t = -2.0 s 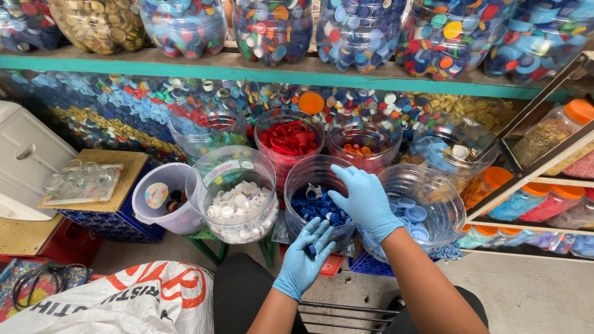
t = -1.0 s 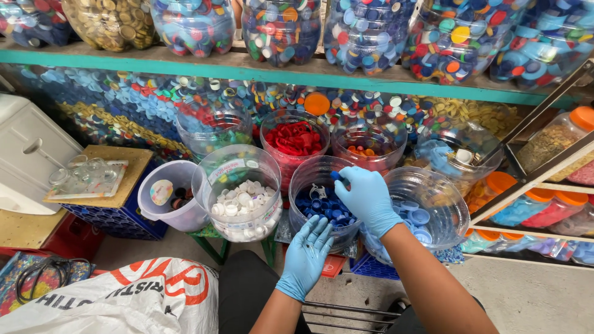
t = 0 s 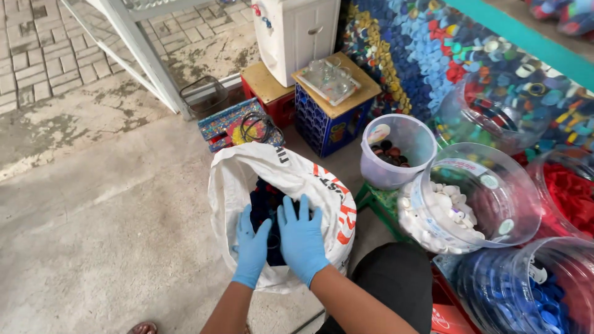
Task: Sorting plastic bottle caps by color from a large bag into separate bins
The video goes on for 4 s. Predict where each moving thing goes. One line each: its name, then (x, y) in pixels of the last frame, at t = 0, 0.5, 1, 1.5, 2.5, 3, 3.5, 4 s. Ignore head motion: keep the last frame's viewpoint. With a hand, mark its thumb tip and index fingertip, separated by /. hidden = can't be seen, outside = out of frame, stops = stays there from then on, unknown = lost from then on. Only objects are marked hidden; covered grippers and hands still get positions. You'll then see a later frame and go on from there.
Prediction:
white woven sack of bottle caps: (278, 215) (285, 222) (296, 236) (287, 220) (289, 219) (293, 227) (303, 235) (303, 228)
left hand: (266, 223)/(248, 207) (257, 245)/(232, 229) (254, 275)/(251, 259) (280, 238)/(279, 203) (257, 171)/(255, 162) (269, 269)/(239, 245) (264, 274)/(266, 262) (262, 272)/(266, 265)
right hand: (286, 234)/(282, 207) (342, 219)/(336, 204) (351, 233)/(347, 222) (315, 222)/(302, 204) (326, 164)/(333, 153) (311, 232)/(335, 205) (361, 251)/(365, 235) (364, 242)/(370, 233)

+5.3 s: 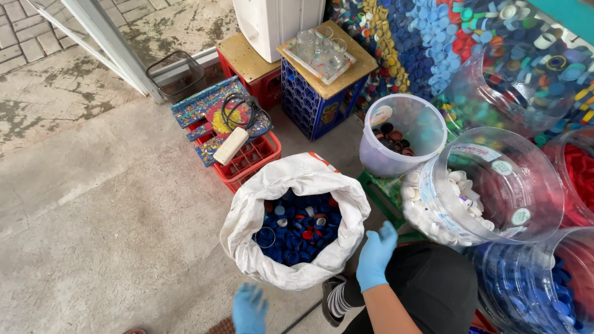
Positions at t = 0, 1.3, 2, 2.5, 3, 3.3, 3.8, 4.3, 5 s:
white woven sack of bottle caps: (295, 223) (302, 220) (300, 216) (303, 211) (299, 218) (301, 218) (289, 217) (299, 211) (307, 213)
left hand: (252, 297)/(248, 281) (258, 159)/(254, 147) (305, 159)/(308, 156) (260, 187)/(240, 179) (235, 221)/(239, 216) (235, 220)/(237, 208) (286, 201)/(286, 190) (289, 168)/(296, 163) (347, 237)/(350, 233)
right hand: (370, 235)/(381, 223) (329, 178)/(336, 174) (354, 179)/(350, 176) (291, 221)/(299, 212) (286, 271)/(275, 257) (285, 289)/(267, 266) (329, 194)/(322, 179) (340, 185)/(334, 170) (374, 221)/(370, 216)

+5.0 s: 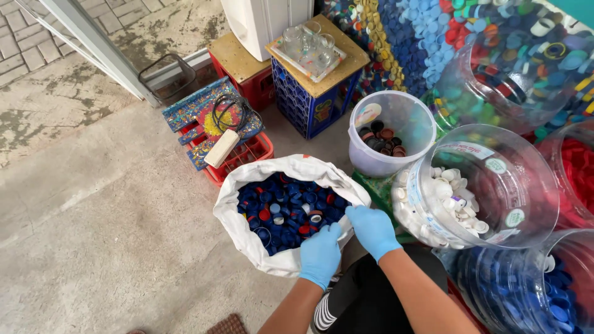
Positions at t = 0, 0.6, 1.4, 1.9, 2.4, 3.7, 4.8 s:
white woven sack of bottle caps: (290, 213) (285, 213) (301, 204) stops
handful of mostly dark blue caps: hidden hidden hidden hidden (279, 201) (273, 198) outside
left hand: (330, 237)/(333, 233) (315, 253)/(310, 237) (297, 222)/(293, 199) (303, 238)/(300, 201) (285, 207)/(288, 190) (282, 196)/(270, 188) outside/(587, 298)
right hand: (359, 219)/(354, 215) (336, 217)/(330, 204) (312, 196)/(301, 186) (301, 220)/(306, 197) (311, 208)/(312, 189) (320, 224)/(315, 204) outside

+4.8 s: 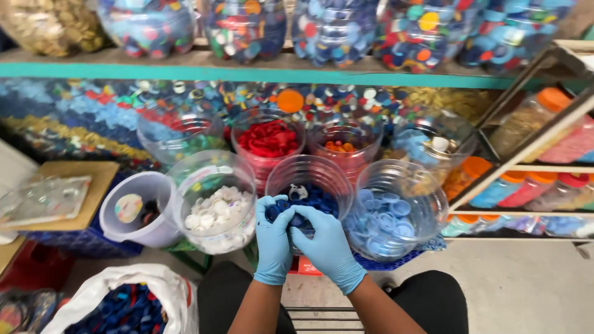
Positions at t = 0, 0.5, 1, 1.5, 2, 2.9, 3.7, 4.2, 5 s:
handful of mostly dark blue caps: (281, 213) (288, 211) (304, 210) (291, 225) (294, 229) (294, 236) (303, 237) (307, 234) (316, 242)
dark blue bottle cap: hidden hidden hidden hidden hidden hidden hidden (307, 234) (328, 173)
left hand: (290, 213)/(273, 209) (301, 209)/(283, 202) (310, 211)/(294, 202) (296, 220)/(284, 217) (303, 226)/(290, 220) (311, 237)/(299, 229) (320, 242)/(313, 233) (319, 238)/(315, 231) (324, 248)/(324, 234)
right hand: (292, 231)/(290, 209) (335, 182)/(338, 166) (311, 224)/(308, 199) (321, 203)/(319, 188) (319, 204)/(318, 179) (321, 216)/(317, 197) (308, 228)/(298, 216) (315, 225)/(310, 212) (333, 170)/(331, 170)

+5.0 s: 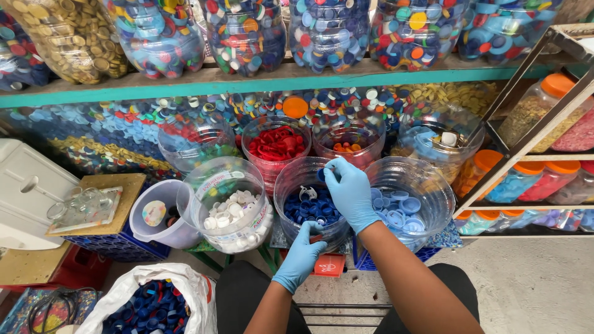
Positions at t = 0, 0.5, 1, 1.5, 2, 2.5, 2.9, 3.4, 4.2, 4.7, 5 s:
handful of mostly dark blue caps: (316, 239) (317, 240) (312, 242) (299, 242) (310, 247) (270, 271) (258, 257) hidden hidden hidden hidden
brown bottle cap: hidden hidden (314, 235) (308, 175) (262, 180) (143, 176) hidden hidden hidden hidden hidden
left hand: (324, 245)/(323, 232) (324, 246)/(304, 201) (327, 244)/(299, 204) (313, 239)/(309, 221) (321, 243)/(324, 242) (280, 274)/(281, 265) (266, 261)/(267, 249) (310, 218)/(303, 211) (298, 211)/(312, 189) (313, 202)/(305, 196) (316, 205)/(309, 197)
right hand: (327, 170)/(325, 170) (312, 215)/(316, 218) (314, 235)/(310, 230) (307, 183)/(298, 168) (264, 187)/(254, 174) (146, 184)/(134, 172) (198, 195)/(188, 187) (337, 272)/(323, 271) (326, 304)/(322, 297) stops

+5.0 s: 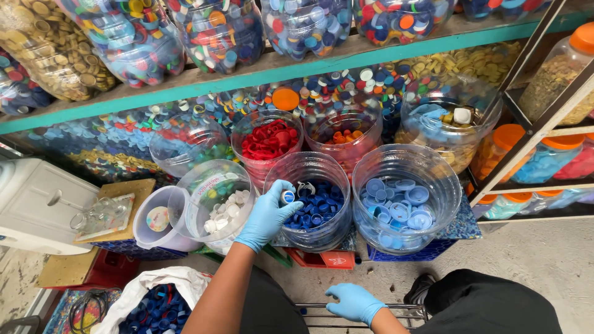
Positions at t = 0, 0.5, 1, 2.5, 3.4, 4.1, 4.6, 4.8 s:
white cap with blue logo: (288, 197) (298, 199) (297, 206) (314, 218) stops
handful of blue and red caps: hidden hidden hidden hidden hidden outside (158, 324) (232, 292)
left hand: (301, 205)/(293, 196) (307, 206)/(307, 190) (308, 214)/(305, 200) (185, 265)/(183, 261) outside/(180, 330) outside (167, 325)/(167, 316) (239, 299)/(241, 278)
right hand: (327, 304)/(326, 294) (327, 304)/(326, 293) (328, 303)/(326, 292) (333, 310)/(332, 299) (346, 294)/(342, 291) (336, 302)/(333, 297) (323, 299)/(320, 289) (317, 293)/(308, 283)

